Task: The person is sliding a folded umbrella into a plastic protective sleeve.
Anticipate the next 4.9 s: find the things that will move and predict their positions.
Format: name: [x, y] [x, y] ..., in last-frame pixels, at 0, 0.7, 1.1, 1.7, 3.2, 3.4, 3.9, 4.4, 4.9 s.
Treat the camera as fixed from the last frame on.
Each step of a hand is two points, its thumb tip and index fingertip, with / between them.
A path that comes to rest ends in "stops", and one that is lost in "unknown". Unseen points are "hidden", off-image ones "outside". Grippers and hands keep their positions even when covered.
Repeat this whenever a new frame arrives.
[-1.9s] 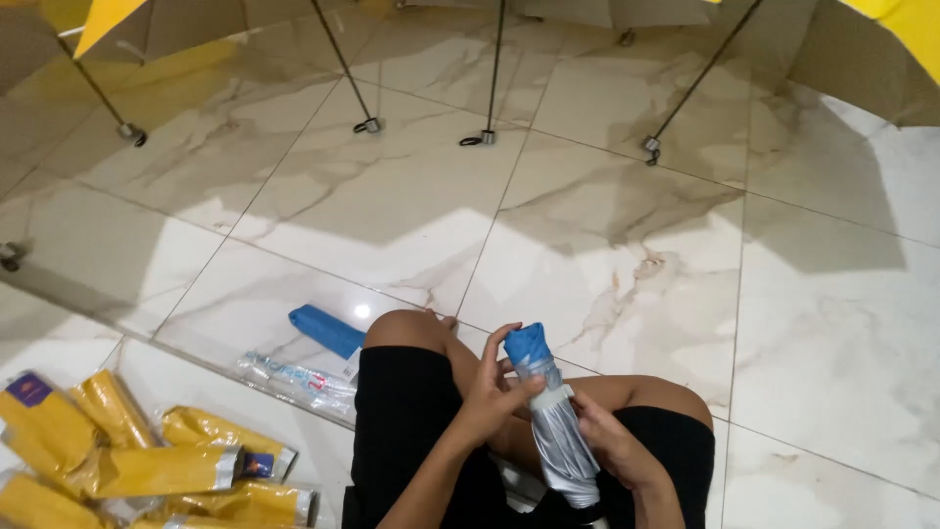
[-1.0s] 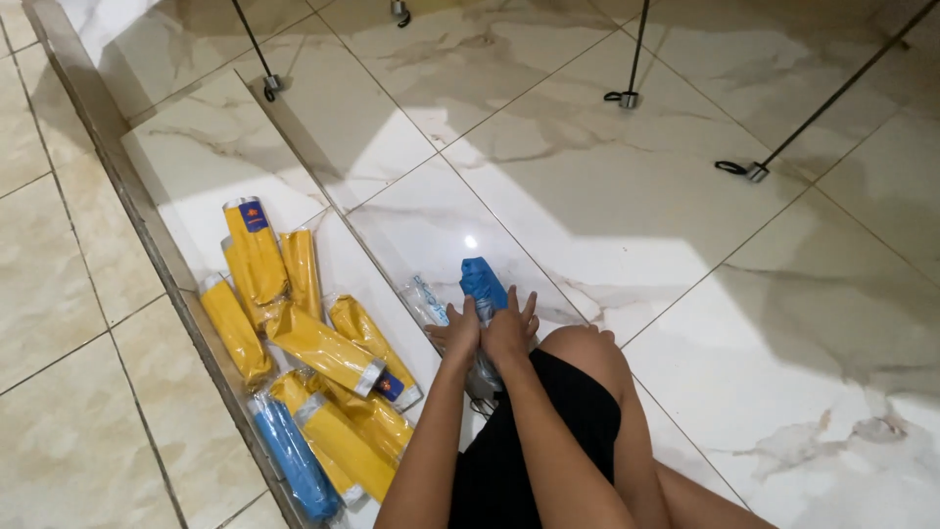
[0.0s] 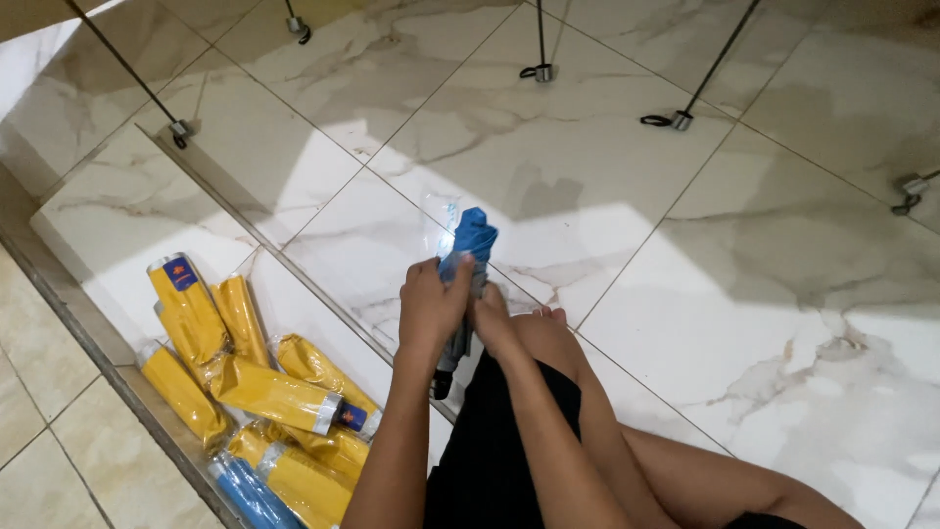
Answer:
folded blue and silver umbrella: [464, 294] [792, 378] [750, 422] [764, 438] outside outside outside outside outside
blue fabric umbrella sleeve: [452, 267] [763, 345] [730, 381] [743, 390] [718, 355] [745, 362] [794, 364] [803, 372] [804, 369]
clear printed plastic sleeve: [439, 242] [778, 293] [730, 344] [735, 370] outside stops
left hand: [469, 257]/[439, 264] [771, 326]/[782, 310] [707, 374]/[722, 357] [761, 362]/[744, 355] [766, 356]/[747, 366] [801, 386]/[774, 387] [835, 451]/[841, 416] [873, 475]/[832, 415] [860, 481]/[832, 407]
right hand: [457, 291]/[453, 286] [792, 344]/[786, 350] [761, 390]/[757, 398] [779, 405]/[771, 410] outside outside/[831, 524] outside/[851, 526] outside/[854, 524] outside

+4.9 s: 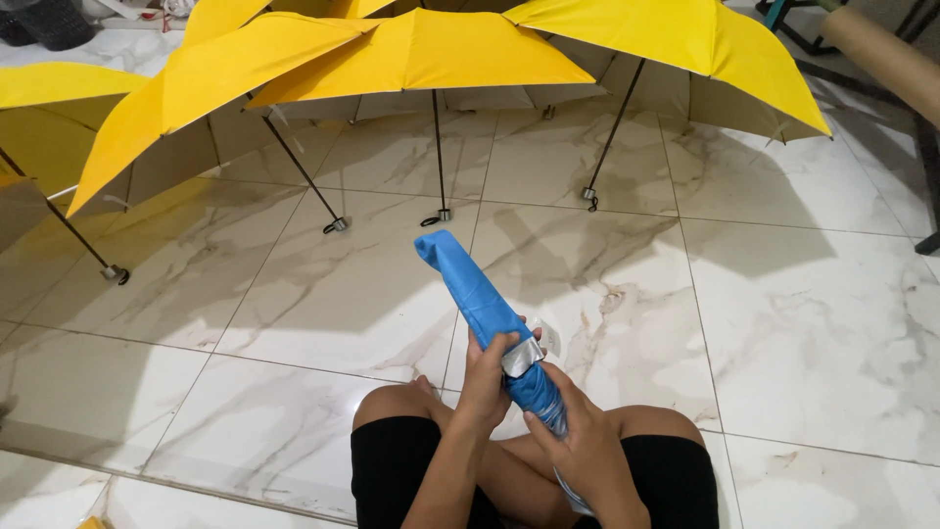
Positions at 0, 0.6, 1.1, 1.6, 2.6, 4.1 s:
folded blue and silver umbrella: [558, 438] [550, 442] [557, 441] [558, 437] [560, 460] [557, 467]
blue fabric umbrella sleeve: [479, 298] [464, 308] [499, 321] [545, 351] [505, 385] [545, 387]
left hand: [515, 334]/[502, 310] [510, 324]/[489, 317] [528, 344]/[530, 342] [534, 396]/[530, 390] [520, 407]/[524, 401] [525, 414]/[525, 417]
right hand: [527, 413]/[542, 363] [525, 409]/[554, 365] [525, 414]/[545, 363] [531, 434]/[552, 390] [535, 420]/[559, 382] [543, 420]/[563, 399]

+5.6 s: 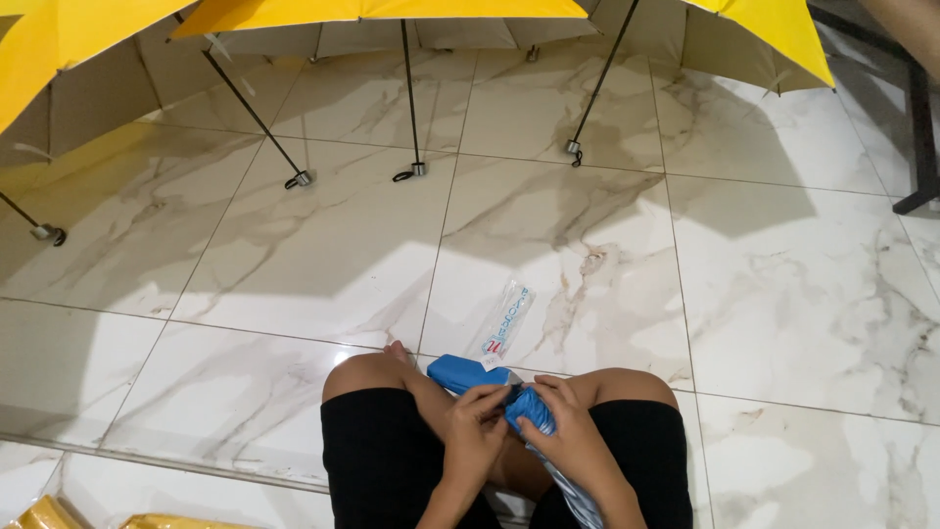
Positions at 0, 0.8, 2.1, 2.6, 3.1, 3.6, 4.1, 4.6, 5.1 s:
folded blue and silver umbrella: [558, 467] [552, 465] [568, 477] [570, 466] [564, 487] [555, 475] [561, 493] [568, 473] [543, 451]
blue fabric umbrella sleeve: [470, 376] [485, 372] [521, 371] [504, 373] [517, 384] [511, 376] [524, 344] [561, 353] [560, 361]
left hand: [504, 415]/[513, 384] [497, 406]/[500, 379] [519, 398]/[486, 358] [511, 396]/[522, 390] [506, 413]/[517, 397] [504, 414]/[510, 414] [514, 414]/[518, 413] [519, 425]/[525, 417] [536, 419]/[534, 398]
right hand: [519, 418]/[524, 384] [537, 398]/[552, 378] [529, 417]/[531, 385] [523, 454]/[518, 406] [520, 430]/[529, 397] [515, 435]/[532, 399] [525, 423]/[532, 402] [546, 401]/[555, 388] [532, 424]/[551, 393]

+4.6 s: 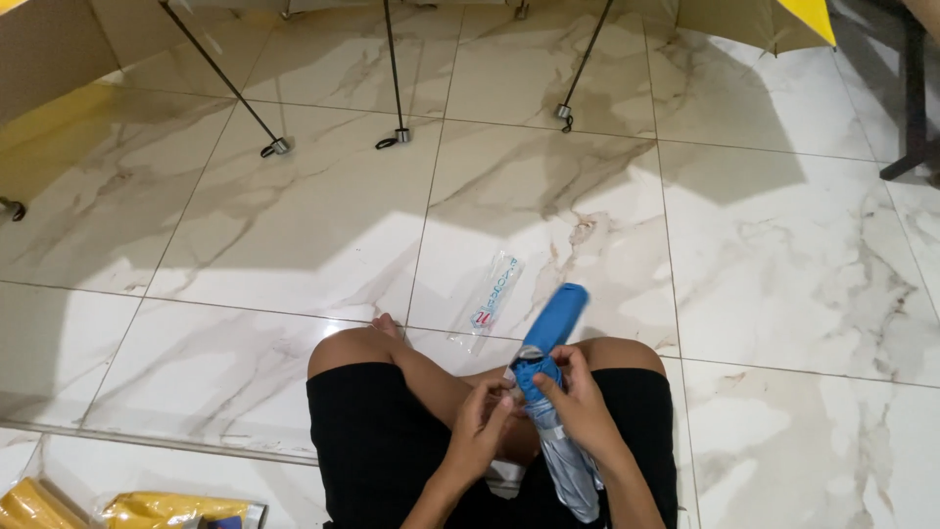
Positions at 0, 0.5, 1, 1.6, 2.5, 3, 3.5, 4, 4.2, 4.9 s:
folded blue and silver umbrella: [558, 441] [533, 420] [513, 415] [490, 374] [488, 376] [496, 390] [487, 422] [467, 438] [465, 445] [481, 419]
left hand: [509, 396]/[515, 387] [526, 389]/[524, 369] [511, 362]/[516, 352] [495, 332]/[488, 329] [506, 339]/[491, 342] [504, 339]/[508, 364] [491, 374]/[531, 364] [447, 420]/[478, 408] [447, 432]/[485, 425] [491, 420]/[531, 404]
right hand: [536, 371]/[545, 358] [522, 394]/[541, 363] [542, 377]/[540, 381] [511, 445]/[507, 439] [505, 430]/[496, 414] [542, 442]/[523, 398] [505, 407]/[507, 383] [497, 424]/[493, 427] [497, 427]/[497, 421] [476, 462]/[500, 422]

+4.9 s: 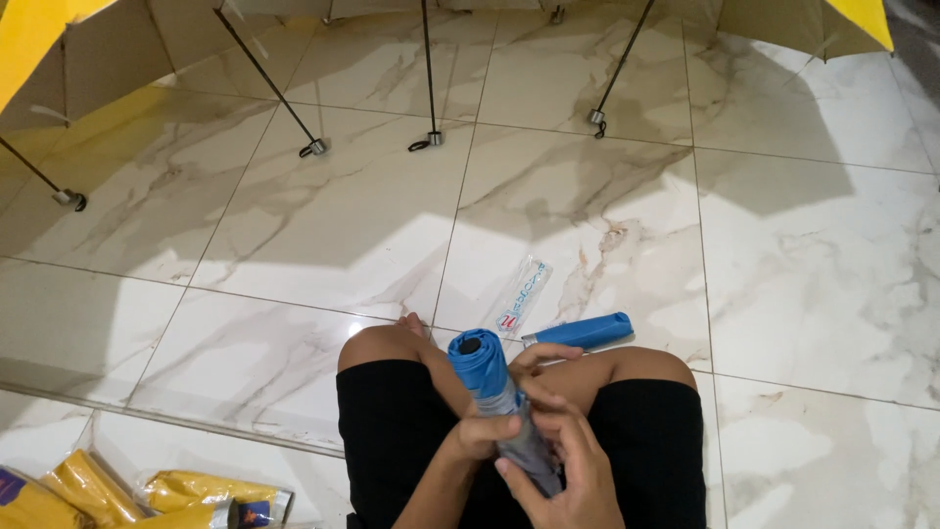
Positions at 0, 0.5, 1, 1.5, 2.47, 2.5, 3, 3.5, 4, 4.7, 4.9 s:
folded blue and silver umbrella: [508, 419] [530, 433] [546, 428] [541, 406] [570, 419] [574, 425] [618, 459] [625, 445] [627, 446] [577, 439] [579, 443]
blue fabric umbrella sleeve: [579, 334] [579, 334] [579, 334] [579, 334] [579, 334] [579, 334] [587, 330] [585, 333] [568, 303] [532, 327] [527, 332]
left hand: [520, 420]/[560, 407] [528, 354]/[518, 300] [546, 331]/[538, 338] [526, 313]/[528, 320] [572, 336]/[562, 323] [580, 342]/[571, 334] [537, 362]/[549, 333] [551, 357]/[552, 328] [565, 327]/[558, 329] [552, 330]/[556, 345] [551, 334]/[552, 348]
right hand: [500, 462]/[526, 424] [531, 463]/[551, 407] [530, 437]/[559, 389] [530, 489]/[577, 384] [592, 418]/[584, 384] [598, 403]/[592, 374] [615, 391]/[602, 405] [627, 382]/[599, 382] [632, 381]/[603, 380] [548, 395]/[568, 379] [541, 399]/[573, 381]

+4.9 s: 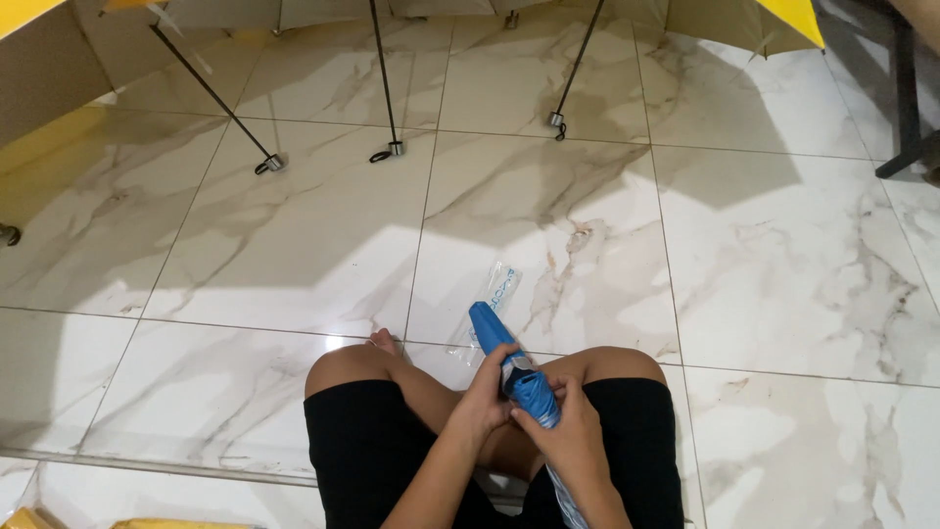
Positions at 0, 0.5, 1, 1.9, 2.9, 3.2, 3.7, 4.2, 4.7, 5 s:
folded blue and silver umbrella: [554, 453] [551, 458] [555, 468] [534, 407] [498, 360] [493, 360] [508, 363] [505, 352] [512, 363] [503, 349]
blue fabric umbrella sleeve: [498, 342] [492, 323] [493, 328] [463, 297] [419, 298] [413, 275] [454, 273] [434, 269] [459, 287] [436, 277]
left hand: [521, 343]/[523, 357] [530, 362]/[536, 355] [533, 383]/[529, 346] [493, 341]/[487, 316] [450, 315]/[450, 307] [465, 312]/[464, 299] [502, 326]/[503, 314] [493, 304]/[493, 301] [518, 342]/[513, 325] [498, 309]/[494, 309]
right hand: [513, 412]/[545, 390] [515, 418]/[546, 392] [532, 414]/[556, 398] [546, 463]/[561, 420] [564, 399]/[548, 386] [558, 399]/[535, 417] [553, 395]/[548, 421] [561, 395]/[542, 384] [559, 396]/[536, 428] [559, 396]/[550, 392]

